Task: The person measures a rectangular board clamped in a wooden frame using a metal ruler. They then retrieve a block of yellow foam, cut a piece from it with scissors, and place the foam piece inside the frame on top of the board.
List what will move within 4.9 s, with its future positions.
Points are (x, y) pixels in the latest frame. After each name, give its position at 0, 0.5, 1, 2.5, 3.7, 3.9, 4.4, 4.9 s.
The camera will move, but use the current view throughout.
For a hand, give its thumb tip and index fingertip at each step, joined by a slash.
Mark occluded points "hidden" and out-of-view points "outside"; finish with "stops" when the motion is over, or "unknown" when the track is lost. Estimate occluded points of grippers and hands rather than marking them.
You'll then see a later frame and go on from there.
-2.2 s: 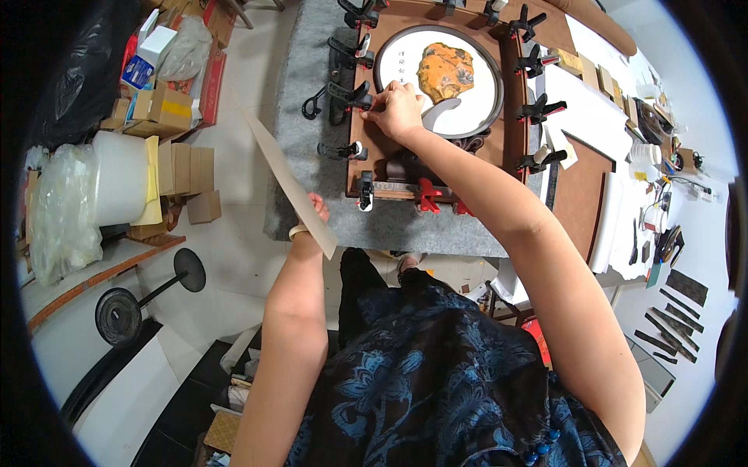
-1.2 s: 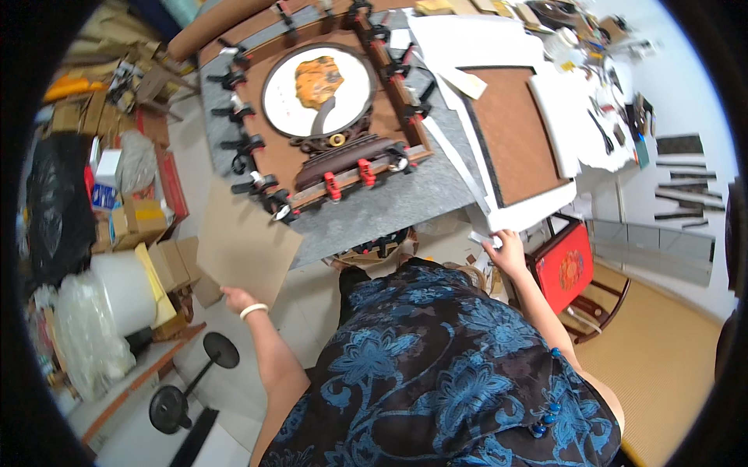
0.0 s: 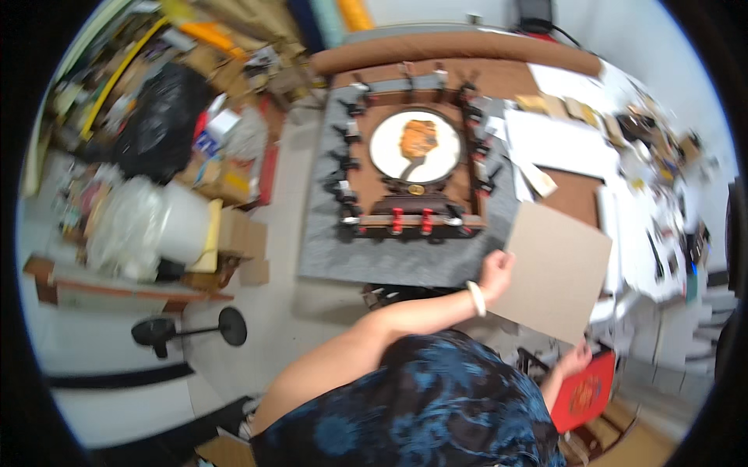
brown cardboard sheet: (552, 271) (525, 263) (532, 264) stops
metal ruler: hidden (529, 260) (277, 284) (256, 225) (327, 189) (332, 203) (304, 215) (324, 209)
thick notched yellow foam block with a loose flap: hidden hidden hidden (275, 141) (291, 167) (295, 163) (311, 175) (298, 184)
left hand: (512, 254)/(507, 265) (493, 271)/(503, 259) (216, 263)/(241, 259) (230, 246)/(236, 242) (336, 151)/(345, 152) (329, 139)/(336, 140) (323, 131)/(330, 129) (289, 189)/(293, 183)
right hand: (581, 339)/(585, 343) (526, 298)/(522, 290) (322, 308)/(334, 302) (235, 225)/(244, 217) (320, 196)/(321, 195) (325, 205)/(326, 204) (295, 217)/(293, 216) (308, 211)/(321, 217)

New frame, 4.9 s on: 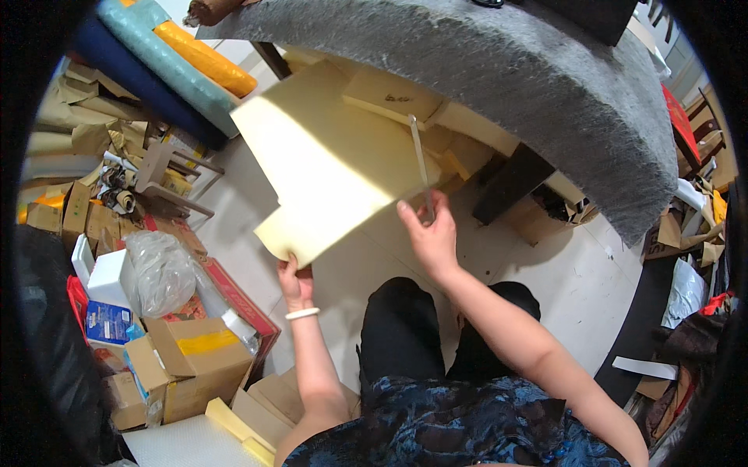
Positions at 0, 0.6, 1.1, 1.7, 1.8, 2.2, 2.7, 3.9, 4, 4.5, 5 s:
metal ruler: (422, 169) (441, 127) (485, 146) (672, 292) (692, 318) hidden hidden hidden hidden hidden hidden
thick notched yellow foam block with a loose flap: (333, 158) (318, 208) (306, 251) hidden hidden hidden hidden hidden hidden hidden hidden
left hand: (292, 252)/(287, 238) (312, 298)/(306, 285) (296, 360)/(286, 344) (153, 421)/(189, 345) (116, 444)/(148, 323) unknown
right hand: (401, 205)/(421, 200) (413, 109)/(439, 109) (376, 219)/(393, 215) outside/(632, 346) (647, 441)/(666, 345) unknown

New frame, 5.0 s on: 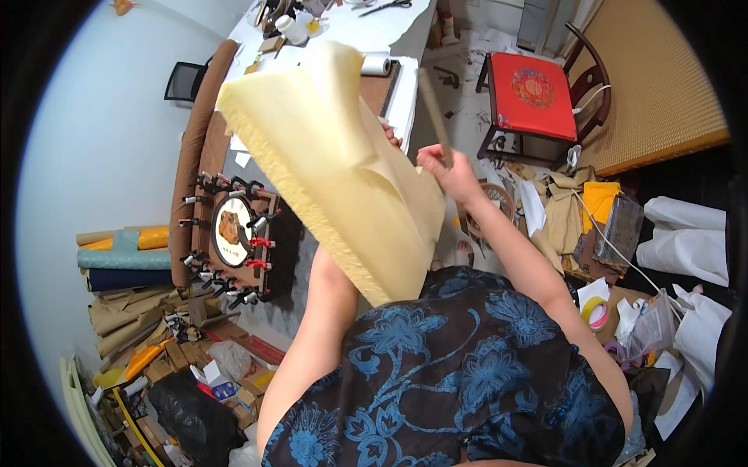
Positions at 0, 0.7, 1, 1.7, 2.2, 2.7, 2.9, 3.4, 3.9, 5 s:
metal ruler: (436, 119) (359, 152) (405, 172) (441, 106) (447, 85) (525, 123) (517, 144) (424, 215) (322, 315) (304, 335)
thick notched yellow foam block with a loose flap: (339, 169) (303, 135) (332, 166) (404, 86) (351, 122) (341, 144) (345, 145) (284, 257) (286, 368) (305, 375)
left hand: (334, 155)/(344, 137) (323, 219)/(339, 201) (310, 216)/(333, 199) (407, 189)/(354, 136) (335, 159)/(307, 131) (282, 190)/(288, 168) (286, 191)/(295, 169) (267, 314)/(266, 297) (293, 388)/(294, 381) (306, 397)/(310, 399)
right hand: (417, 160)/(424, 157) (372, 165)/(376, 132) (374, 171)/(377, 148) (426, 112)/(430, 97) (412, 112)/(421, 97) (496, 135)/(517, 113) (482, 142)/(498, 118) (400, 202)/(402, 174) (313, 332)/(310, 307) (299, 344)/(305, 336)

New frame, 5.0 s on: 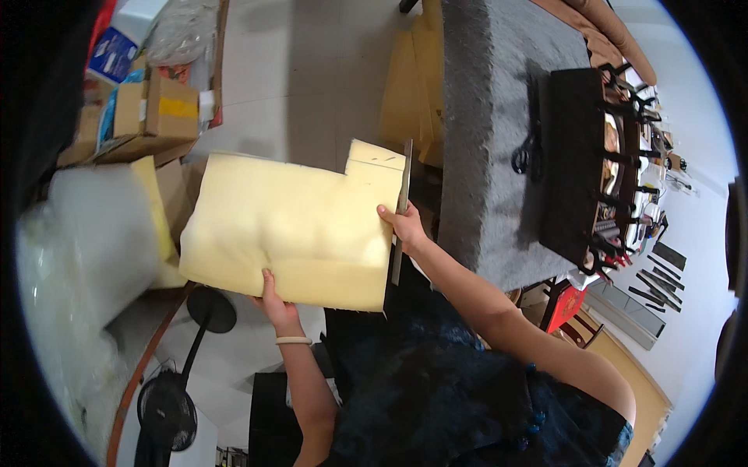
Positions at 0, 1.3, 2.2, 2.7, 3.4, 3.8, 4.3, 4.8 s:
metal ruler: (402, 210) (464, 105) (422, 99) (400, 97) (454, 94) (474, 92) (474, 88) (437, 102)
thick notched yellow foam block with a loose flap: (298, 233) (324, 76) (367, 85) (459, 80) (461, 87) stops
square yellow foam sheet: hidden (403, 58) (403, 58) (403, 58) (434, 71) (426, 78) (423, 86) (414, 80)
left hand: (267, 272)/(254, 268) (319, 65)/(316, 57) (348, 50)/(362, 56) (476, 69)/(472, 62) (435, 99)/(433, 91) (411, 88)/(413, 82) (413, 114)/(413, 108) (398, 86)/(399, 83)
right hand: (376, 206)/(384, 202) (449, 120)/(465, 112) (423, 137)/(432, 132) (399, 117)/(413, 110) (450, 111)/(461, 105) (465, 102)/(477, 99) (466, 101)/(480, 99) (427, 107)/(427, 112)

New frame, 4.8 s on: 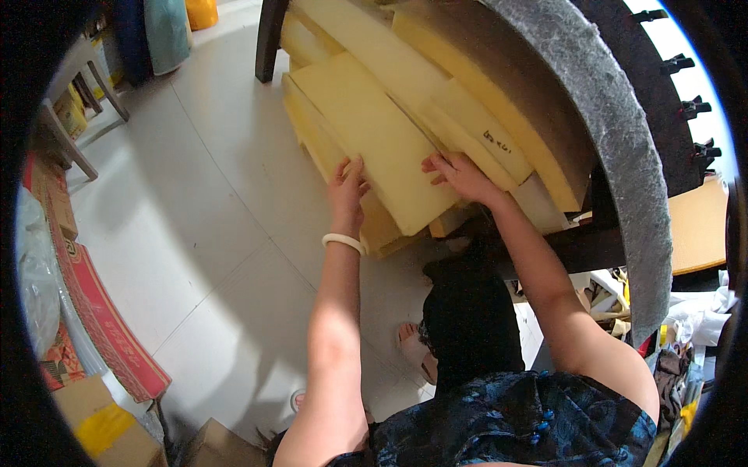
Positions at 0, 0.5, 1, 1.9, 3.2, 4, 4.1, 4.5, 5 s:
metal ruler: (435, 142) (459, 97) (436, 97) (442, 79) (435, 83) (399, 172) (399, 193) (420, 156) (410, 123)
square yellow foam sheet: (368, 138) (400, 127) (402, 126) (405, 123) (381, 114) (140, 215) (139, 221) (188, 206) (228, 213)
long yellow foam strip: hidden (360, 137) (360, 137) (360, 137) (360, 137) (360, 137) (360, 137) (365, 138) (374, 151)
left hand: (360, 158)/(350, 156) (373, 161)/(385, 149) (380, 158)/(384, 142) (391, 159)/(387, 138) (367, 158)/(360, 156) (108, 339)/(93, 316) (106, 322)/(97, 296) (173, 287)/(170, 275) (360, 225)/(341, 185)
right hand: (430, 158)/(426, 166) (425, 90)/(424, 102) (411, 106)/(420, 109) (426, 79)/(424, 78) (444, 103)/(444, 89) (385, 190)/(413, 144) (376, 194)/(407, 142) (406, 182)/(429, 160) (407, 151)/(404, 168)

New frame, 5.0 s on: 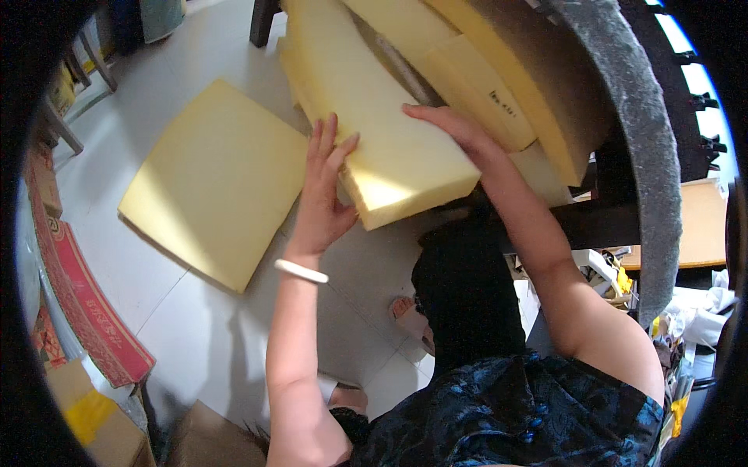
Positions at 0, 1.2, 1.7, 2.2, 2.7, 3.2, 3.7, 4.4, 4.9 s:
metal ruler: (415, 82) (325, 43) (329, 45) (344, 76) (359, 321) (665, 175) hidden hidden hidden
long yellow foam strip: (374, 111) (331, 75) (330, 78) (340, 100) (369, 98) (369, 98) (369, 98) (357, 104) outside
black scissors: hidden hidden hidden hidden hidden (638, 73) (617, 69) stops
left hand: (359, 184)/(341, 138) (311, 140)/(306, 115) (315, 141)/(309, 115) (345, 182)/(337, 146) (333, 243)/(332, 239) (674, 270)/(654, 265) (528, 268)/(519, 263) (361, 208)/(358, 211) (312, 176)/(297, 193)
right hand: (412, 109)/(406, 129) outside/(310, 6) outside/(314, 8) (301, 27)/(320, 68) (419, 327)/(394, 262) (668, 215)/(674, 191) (621, 115)/(619, 100) (654, 110)/(651, 85) (672, 171)/(640, 145)

